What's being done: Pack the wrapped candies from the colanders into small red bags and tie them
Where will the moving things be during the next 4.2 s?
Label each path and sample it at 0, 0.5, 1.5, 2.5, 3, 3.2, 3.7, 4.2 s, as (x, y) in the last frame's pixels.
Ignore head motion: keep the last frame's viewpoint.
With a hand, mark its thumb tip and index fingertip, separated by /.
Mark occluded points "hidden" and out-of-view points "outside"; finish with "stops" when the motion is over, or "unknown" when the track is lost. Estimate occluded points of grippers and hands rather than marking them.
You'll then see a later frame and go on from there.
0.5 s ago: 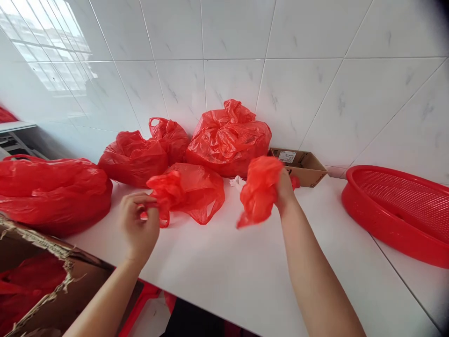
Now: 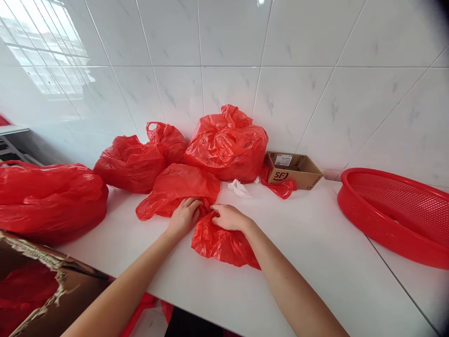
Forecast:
small red plastic bag: (223, 240) (226, 235) (268, 209) (282, 212) (287, 216) (288, 222) (289, 233) (289, 238)
left hand: (198, 208)/(203, 206) (192, 203)/(193, 199) (250, 200)/(246, 190) (258, 202)/(259, 200) (254, 213)/(266, 201) (259, 221)/(274, 207) (259, 210)/(272, 199) (268, 199)/(265, 202)
right hand: (214, 220)/(207, 209) (220, 211)/(209, 211) (278, 230)/(269, 220) (299, 227)/(292, 219) (284, 222)/(273, 214) (288, 224)/(281, 209) (323, 274)/(291, 229) (349, 216)/(337, 194)

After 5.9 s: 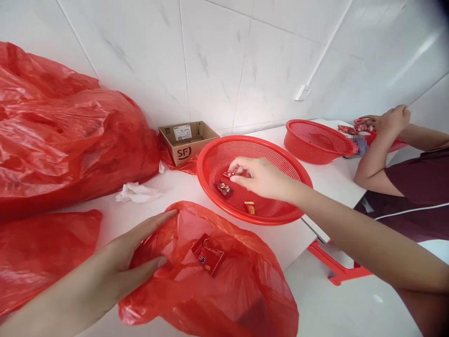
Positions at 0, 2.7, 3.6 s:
small red plastic bag: (214, 276) (184, 275) (171, 283)
red and white wrapped candy: (230, 174) (221, 176) (152, 273)
left hand: (165, 258)/(169, 213) (98, 234)/(109, 183) (70, 248)/(94, 182)
right hand: (231, 185)/(227, 181) (222, 176)/(215, 177) (257, 190)/(248, 176)

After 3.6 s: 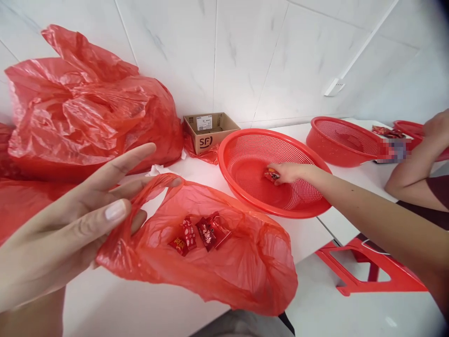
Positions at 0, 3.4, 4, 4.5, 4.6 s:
small red plastic bag: (203, 243) (174, 248) (193, 248) (204, 227) (212, 229)
left hand: (139, 196)/(143, 153) (194, 184)/(197, 153) (212, 209)/(209, 163) (196, 152)/(193, 176) (200, 154)/(199, 181)

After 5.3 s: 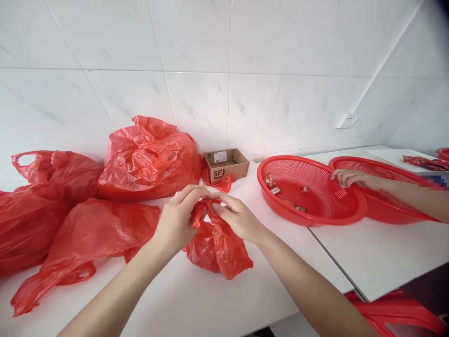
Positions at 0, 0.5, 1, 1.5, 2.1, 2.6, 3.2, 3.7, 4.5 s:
small red plastic bag: (217, 242) (221, 233) (219, 219) (193, 268) (206, 251) (207, 235) (212, 230) (220, 231) (216, 238)
left hand: (200, 209)/(211, 201) (207, 201)/(214, 196) (193, 249)/(204, 252) (188, 217)/(196, 202) (216, 246)/(220, 236) (205, 229)/(207, 222) (196, 229)/(199, 218) (213, 237)/(223, 232) (204, 222)/(209, 223)
right hand: (212, 205)/(203, 202) (224, 195)/(225, 202) (233, 185)/(234, 190) (194, 225)/(203, 225) (195, 203)/(207, 207) (215, 208)/(219, 176) (227, 214)/(236, 223) (222, 206)/(218, 209) (214, 213)/(213, 218)

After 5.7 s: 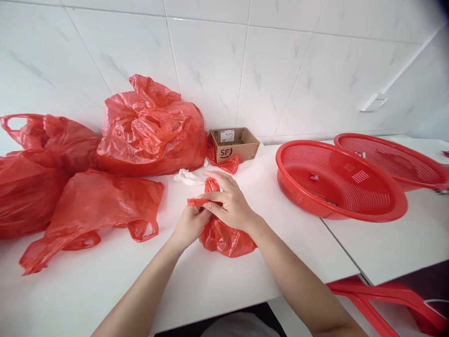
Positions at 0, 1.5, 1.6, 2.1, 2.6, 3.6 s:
small red plastic bag: (226, 232) (217, 217) (215, 227) (218, 239) (206, 245) (207, 230)
left hand: (215, 204)/(212, 216) (212, 216)/(207, 214) (215, 222)/(206, 216) (213, 215)/(211, 209) (192, 196)/(193, 195) (217, 218)/(219, 212)
right hand: (205, 199)/(201, 202) (235, 205)/(233, 205) (225, 209)/(222, 197) (218, 212)/(216, 208) (220, 229)/(221, 234) (214, 222)/(211, 203)

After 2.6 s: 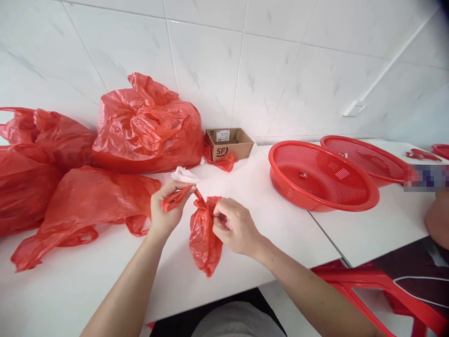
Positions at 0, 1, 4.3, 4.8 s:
small red plastic bag: (206, 234) (206, 222) hidden hidden
flat red plastic bag: (97, 201) (97, 201) (100, 200) (67, 193)
left hand: (192, 190)/(193, 189) (215, 211)/(217, 206) (116, 208)/(121, 206) (29, 174)/(37, 179)
right hand: (218, 220)/(220, 224) (213, 215)/(210, 197) (207, 214)/(207, 218) (127, 234)/(133, 208)

